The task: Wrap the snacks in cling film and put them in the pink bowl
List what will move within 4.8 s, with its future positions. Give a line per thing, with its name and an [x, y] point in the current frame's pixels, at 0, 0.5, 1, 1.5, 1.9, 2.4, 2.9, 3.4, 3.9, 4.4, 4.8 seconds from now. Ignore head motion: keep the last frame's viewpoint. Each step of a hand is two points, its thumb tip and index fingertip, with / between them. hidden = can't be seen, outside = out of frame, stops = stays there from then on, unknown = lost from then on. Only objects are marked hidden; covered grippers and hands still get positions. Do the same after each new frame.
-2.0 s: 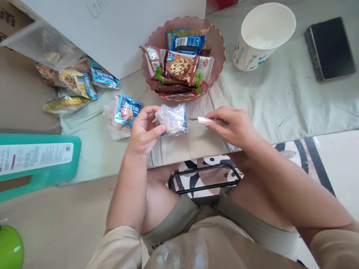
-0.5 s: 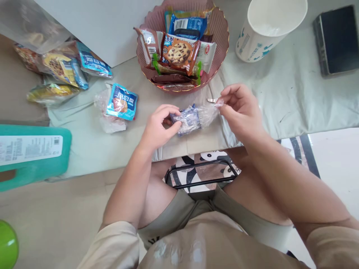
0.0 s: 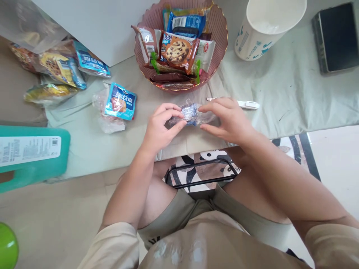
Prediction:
small dark blue snack packets: [190, 114] [187, 116] [184, 118] [183, 123] [183, 123] [181, 122] [183, 125] [180, 126] [185, 133] [235, 83] [224, 4]
clear cling film sheet: [194, 114] [189, 117] [166, 114] [186, 118] [180, 117] [175, 116] [180, 120] [177, 116] [176, 115] [188, 124] [189, 124]
left hand: [185, 121]/[184, 120] [182, 123]/[182, 123] [144, 102]/[139, 107] [154, 100]/[149, 111] [155, 101]/[149, 115] [135, 94]/[138, 115] [133, 98]/[134, 103] [144, 92]/[145, 102] [138, 93]/[142, 100] [144, 98]/[146, 102] [145, 97]/[147, 103]
right hand: [202, 122]/[198, 115] [208, 129]/[193, 123] [208, 128]/[197, 121] [221, 87]/[218, 97] [208, 94]/[199, 96] [189, 132]/[193, 133] unknown

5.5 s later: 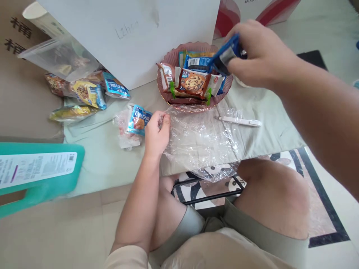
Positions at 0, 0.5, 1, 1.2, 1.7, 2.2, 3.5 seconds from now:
small dark blue snack packets: [225, 55] [218, 92] [220, 87] stops
clear cling film sheet: [203, 142] [202, 141] [203, 144] [201, 139] [208, 130] [197, 115] [194, 114]
left hand: [168, 115]/[169, 121] [168, 115]/[169, 120] [168, 114]/[168, 119] [162, 114]/[160, 119] [177, 120]/[169, 125] [138, 107]/[143, 118] [164, 108]/[157, 117]
right hand: [228, 63]/[220, 51] [224, 92]/[216, 89] [230, 97]/[231, 86] [229, 119]/[235, 108] [256, 95]/[253, 100] [227, 116]/[226, 119] [199, 143]/[193, 146]

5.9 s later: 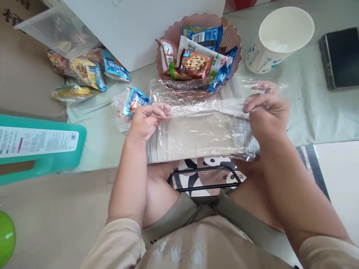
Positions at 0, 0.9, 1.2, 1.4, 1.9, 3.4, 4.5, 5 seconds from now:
clear cling film sheet: [205, 117] [196, 135] [191, 143] [192, 142] [192, 144] [197, 129] [199, 118] [188, 116]
left hand: [168, 116]/[161, 119] [170, 131]/[165, 131] [162, 137]/[163, 139] [159, 137]/[161, 139] [177, 138]/[176, 140] [182, 121]/[175, 113] [191, 132]/[190, 127] [174, 112]/[173, 108]
right hand: [245, 108]/[240, 112] [231, 141]/[232, 147] [224, 165]/[217, 165] [227, 168]/[220, 165] [201, 139]/[200, 127] [204, 135]/[212, 138] [208, 130]/[211, 127] [206, 128]/[208, 120]

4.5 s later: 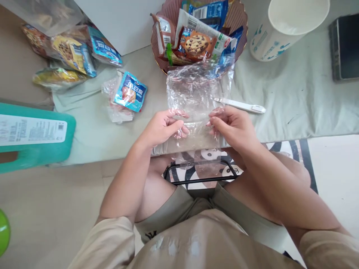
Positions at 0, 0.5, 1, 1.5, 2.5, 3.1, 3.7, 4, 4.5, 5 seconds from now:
clear cling film sheet: [197, 108] [186, 106] [192, 111] [196, 108] [195, 116] [192, 109] [184, 96] [187, 99] [193, 98] [185, 94]
left hand: [188, 123]/[188, 118] [170, 101]/[170, 97] [181, 109]/[181, 110] [187, 119]/[185, 116] [180, 119]/[177, 106] [183, 113]/[180, 110] [170, 102]/[167, 100] [176, 105]/[172, 104] [179, 104]/[178, 103] [172, 100]/[166, 98]
right hand: [206, 120]/[210, 118] [205, 119]/[207, 110] [204, 121]/[204, 112] [211, 115]/[206, 110] [207, 120]/[218, 94] [204, 125]/[208, 111] [200, 132]/[204, 118] [217, 116]/[211, 117] [214, 117]/[215, 116] [210, 124]/[207, 119]

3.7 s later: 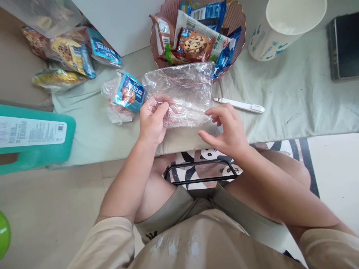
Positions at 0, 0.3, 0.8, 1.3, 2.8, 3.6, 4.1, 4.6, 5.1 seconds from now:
clear cling film sheet: [184, 96] [187, 100] [193, 98] [185, 94] [199, 125] [203, 109] [207, 115] [207, 115] [214, 102]
left hand: [170, 103]/[167, 100] [176, 105]/[172, 104] [179, 104]/[177, 104] [171, 100]/[166, 98] [175, 113]/[171, 118] [175, 106]/[172, 103] [203, 114]/[203, 101] [209, 118]/[201, 105] [209, 108]/[198, 84]
right hand: [200, 132]/[204, 117] [216, 116]/[211, 117] [214, 117]/[214, 116] [210, 124]/[207, 119] [220, 111]/[218, 118] [211, 120]/[219, 119] [211, 115]/[209, 122] [206, 118]/[214, 114] [216, 104]/[220, 103]

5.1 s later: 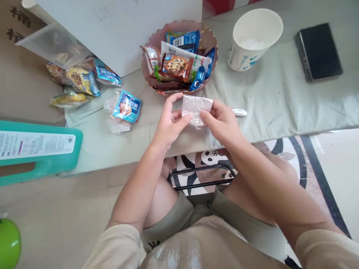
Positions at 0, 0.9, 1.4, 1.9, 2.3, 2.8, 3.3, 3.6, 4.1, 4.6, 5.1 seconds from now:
clear cling film sheet: [196, 110] [251, 32] [254, 26] [252, 31] hidden hidden hidden hidden hidden hidden hidden
film-wrapped light blue and red snack packet: [127, 107] [127, 107] [127, 107] [127, 107] [127, 107] [127, 107] [127, 107] [129, 107] [118, 106] [183, 122] [200, 114]
left hand: [192, 116]/[183, 96] [239, 18]/[253, 19] [240, 36]/[263, 8] [250, 18]/[253, 22] [246, 29]/[243, 34] [239, 48]/[239, 49] [182, 65]/[175, 52] [131, 109]/[115, 103] [122, 120]/[105, 113] [163, 125]/[171, 113] [193, 126]/[200, 117]
right hand: [198, 112]/[202, 111] [308, 40]/[298, 59] [299, 33]/[286, 57] [300, 33]/[290, 56] [292, 36]/[286, 55] [290, 38]/[285, 56] [260, 55]/[261, 67] [173, 124]/[174, 127] [163, 127]/[164, 129] unknown

